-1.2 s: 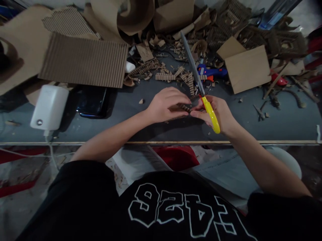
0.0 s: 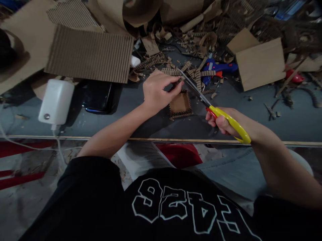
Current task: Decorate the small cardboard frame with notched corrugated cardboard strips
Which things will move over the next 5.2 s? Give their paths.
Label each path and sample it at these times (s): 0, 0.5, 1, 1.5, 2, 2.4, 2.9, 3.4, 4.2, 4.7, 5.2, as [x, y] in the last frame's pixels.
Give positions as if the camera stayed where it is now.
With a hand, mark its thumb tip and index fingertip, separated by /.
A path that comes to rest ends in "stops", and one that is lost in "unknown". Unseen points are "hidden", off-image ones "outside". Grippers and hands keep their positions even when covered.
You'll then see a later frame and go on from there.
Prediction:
scissors with red and yellow handles: [209, 106] [208, 106] [207, 107] [208, 108] [246, 109] [253, 105] stops
short notched corrugated cardboard strip: [177, 82] [179, 84] [179, 86] [179, 87] [181, 88] [180, 92] [167, 73] [181, 80] [184, 91] [183, 89] [181, 88]
small square cardboard frame: [180, 105] [180, 105] [180, 105] [180, 105] [180, 105] [180, 105] [180, 105] [182, 102] [182, 103] [185, 102] [182, 101]
left hand: [181, 83]/[181, 80] [184, 87]/[183, 82] [185, 86]/[184, 85] [184, 87]/[185, 85] [186, 90]/[183, 86] [182, 95]/[182, 93] [171, 73]/[169, 71] [179, 81]/[178, 78] [181, 94]/[181, 85] [180, 92]/[178, 92] [175, 91]/[177, 89]
right hand: [214, 117]/[211, 125] [217, 120]/[211, 126] [206, 119]/[212, 124] [198, 114]/[214, 126] [240, 120]/[254, 113] [261, 113]/[260, 106] [185, 93]/[179, 89] [187, 88]/[185, 91] [186, 91]/[185, 92] [187, 87]/[183, 90] [185, 89]/[180, 86]

